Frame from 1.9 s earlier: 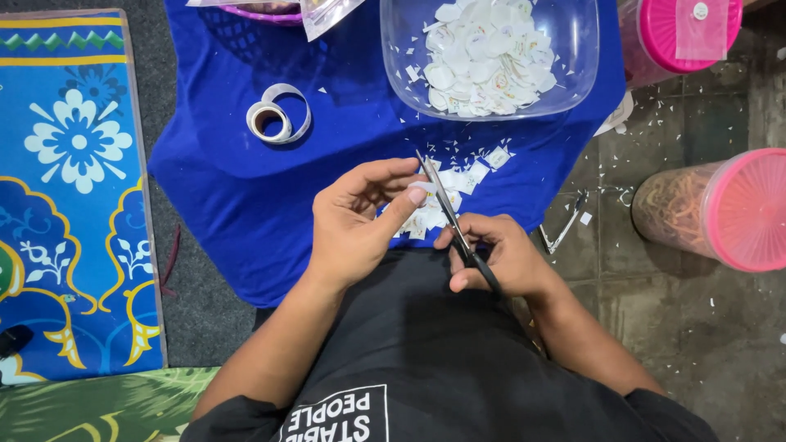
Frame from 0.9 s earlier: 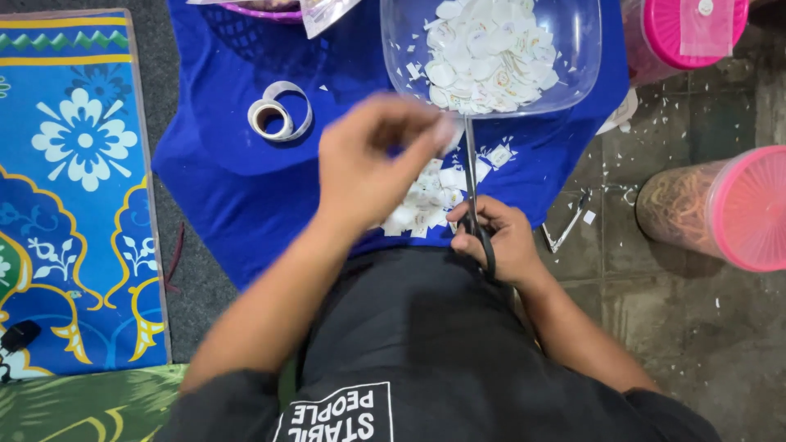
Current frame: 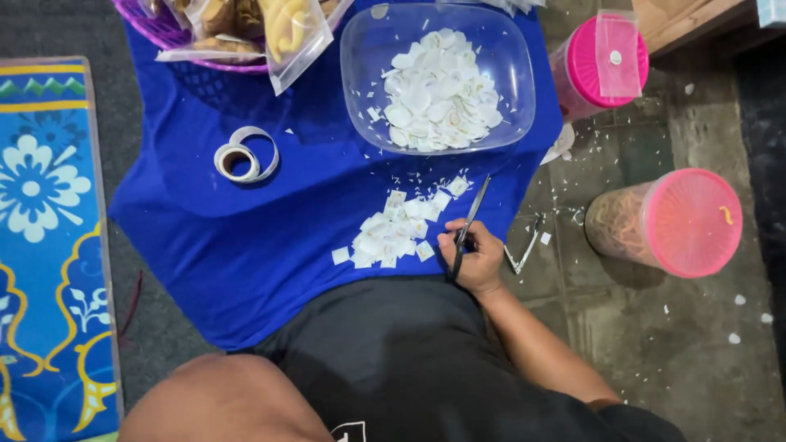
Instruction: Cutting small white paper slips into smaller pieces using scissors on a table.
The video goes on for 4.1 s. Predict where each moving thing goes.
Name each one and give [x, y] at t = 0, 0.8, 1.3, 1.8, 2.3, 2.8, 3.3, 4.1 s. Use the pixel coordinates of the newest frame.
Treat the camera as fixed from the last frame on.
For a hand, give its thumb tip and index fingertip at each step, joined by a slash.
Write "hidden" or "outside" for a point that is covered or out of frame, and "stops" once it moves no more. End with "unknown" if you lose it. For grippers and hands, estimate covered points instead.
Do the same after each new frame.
black-handled scissors: [467, 227] [462, 230] [462, 233] [461, 234] [423, 249] [423, 258] stops
small white paper slip: [340, 255] [340, 255] [350, 247] [363, 237] [380, 224] [395, 222] [407, 221] [404, 219]
right hand: [440, 233]/[449, 227] [440, 233]/[448, 229] [440, 235]/[449, 229] [438, 233]/[447, 227] [405, 274]/[409, 257] [409, 317]/[401, 274] stops

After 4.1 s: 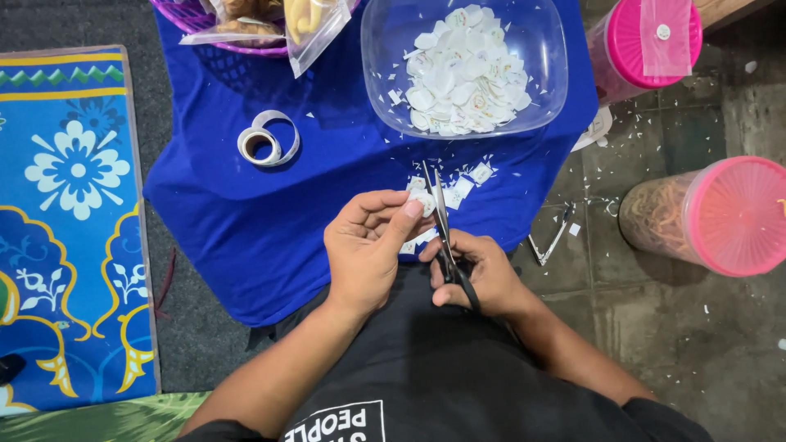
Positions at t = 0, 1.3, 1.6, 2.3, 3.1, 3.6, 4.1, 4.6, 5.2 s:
small white paper slip: [422, 204] [414, 214] [413, 215] [409, 216] stops
left hand: [415, 205]/[407, 196] [405, 211]/[402, 200] [407, 209]/[402, 200] [401, 208]/[396, 200] [395, 199]/[391, 193] [414, 212]/[402, 185] [406, 207]/[396, 185] [404, 207]/[393, 198] [403, 204]/[389, 200]
right hand: [431, 304]/[424, 261] [429, 307]/[427, 268] [426, 304]/[427, 268] [422, 304]/[426, 270] [420, 295]/[425, 264] [423, 285]/[428, 257] [424, 298]/[423, 265] stops

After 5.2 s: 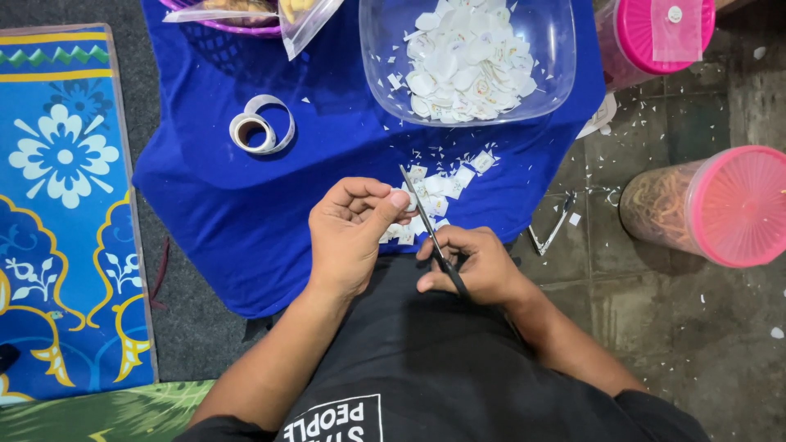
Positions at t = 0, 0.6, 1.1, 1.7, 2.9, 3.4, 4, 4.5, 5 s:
black-handled scissors: [434, 238] [432, 234] [436, 227] [469, 209] [453, 216] [455, 228] [452, 233] [451, 232] [489, 212]
small white paper slip: [407, 200] [404, 197] [406, 193] [432, 234] [429, 202] [426, 184] [423, 187] [424, 187] hidden
left hand: [403, 193]/[389, 188] [401, 190]/[383, 187] [405, 191]/[397, 178] [438, 223]/[434, 206] [424, 202]/[426, 192] [425, 188]/[420, 173] [425, 190]/[420, 179] [427, 189]/[418, 174] [429, 143]/[431, 127]
right hand: [419, 290]/[422, 259] [418, 280]/[424, 254] [421, 269]/[426, 244] [439, 235]/[444, 225] [427, 256]/[434, 235] [438, 291]/[431, 237] [430, 289]/[432, 252] [430, 284]/[431, 247] [457, 234]/[465, 218]

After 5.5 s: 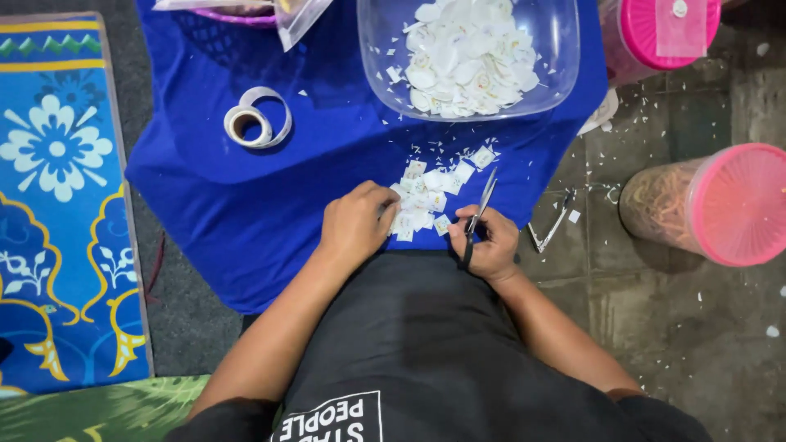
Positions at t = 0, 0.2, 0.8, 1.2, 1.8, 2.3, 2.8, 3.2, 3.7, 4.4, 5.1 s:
black-handled scissors: [476, 221] [474, 220] [446, 225] [435, 232] [433, 227] [432, 228] [436, 225] [439, 222] [435, 226] stops
long white printed paper slip: hidden hidden [408, 187] [400, 170] [404, 175] [404, 175] [405, 183] [410, 193] [407, 180] stops
left hand: [393, 207]/[395, 198] [390, 200]/[393, 191] [407, 191]/[404, 176] [394, 177]/[391, 161] [400, 181]/[393, 172] [401, 182]/[393, 173] [410, 189]/[397, 165] [414, 193]/[411, 181] [404, 184]/[406, 186] [413, 193]/[414, 190] [409, 191]/[412, 189]
right hand: [447, 223]/[459, 213] [447, 221]/[458, 213] [421, 256]/[427, 234] [416, 283]/[411, 243] [410, 272]/[414, 246] [408, 275]/[414, 246] [411, 272]/[416, 245] [415, 266]/[419, 240] [414, 277]/[414, 243] stops

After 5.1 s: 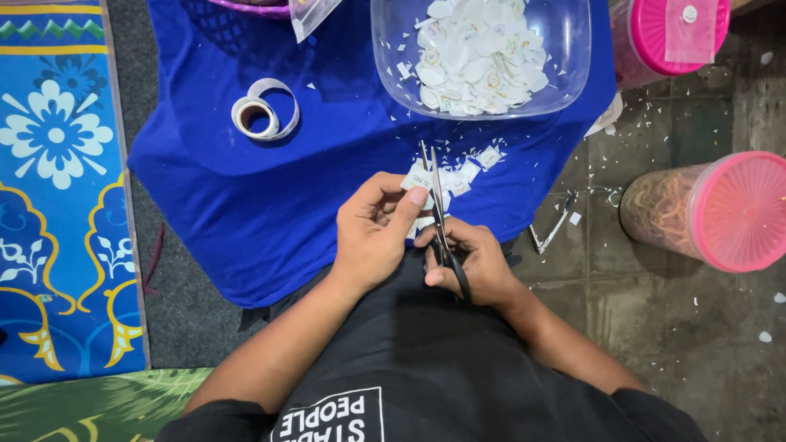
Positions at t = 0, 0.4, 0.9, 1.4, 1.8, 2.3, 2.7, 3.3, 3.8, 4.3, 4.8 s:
black-handled scissors: [441, 228] [440, 229] [441, 225] [447, 233] [447, 236] [448, 230] [447, 233] [444, 233] [486, 173] [481, 199] [469, 238]
long white printed paper slip: [419, 183] [414, 182] [415, 182] [415, 195] [408, 195] [390, 182] [388, 182] [386, 184] [413, 209] [403, 192] [386, 184]
left hand: [417, 190]/[420, 187] [412, 185]/[416, 179] [417, 186]/[420, 182] [415, 195]/[421, 203] [412, 198]/[415, 194] [408, 191]/[409, 185] [405, 191]/[408, 195] [406, 194]/[406, 197] [425, 218]/[420, 219] [424, 197]/[426, 197] [409, 192]/[412, 188]
right hand: [422, 281]/[419, 247] [422, 283]/[419, 247] [422, 273]/[425, 245] [439, 292]/[433, 254] [436, 286]/[434, 255] [437, 280]/[434, 250] [439, 287]/[434, 254] [435, 287]/[432, 254] [441, 211]/[455, 182] [437, 233]/[449, 203] [459, 291]/[457, 254]

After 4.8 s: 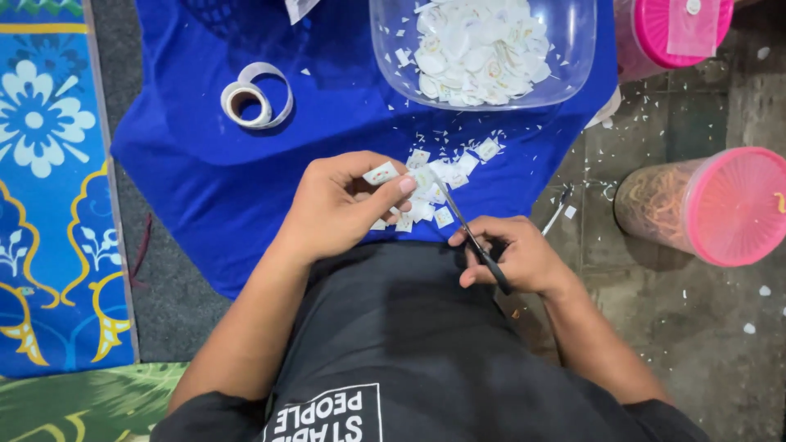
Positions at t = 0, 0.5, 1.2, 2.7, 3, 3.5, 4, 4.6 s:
black-handled scissors: [468, 231] [472, 235] [470, 239] [470, 248] [471, 248] [470, 249] [480, 180] [521, 97]
long white printed paper slip: [384, 174] [393, 183] [394, 189] [388, 199] [387, 198] [387, 199] [399, 199] [394, 188]
left hand: [409, 183]/[412, 180] [411, 194]/[417, 191] [410, 202]/[416, 203] [400, 211]/[407, 210] [398, 213]/[406, 212] [397, 214]/[404, 214] [412, 214]/[418, 212] [413, 195]/[415, 218]
right hand: [456, 285]/[455, 247] [465, 276]/[467, 248] [465, 287]/[466, 252] [470, 298]/[471, 264] [471, 298]/[471, 264] [467, 295]/[471, 263] [433, 224]/[446, 191] [470, 114]/[491, 106]

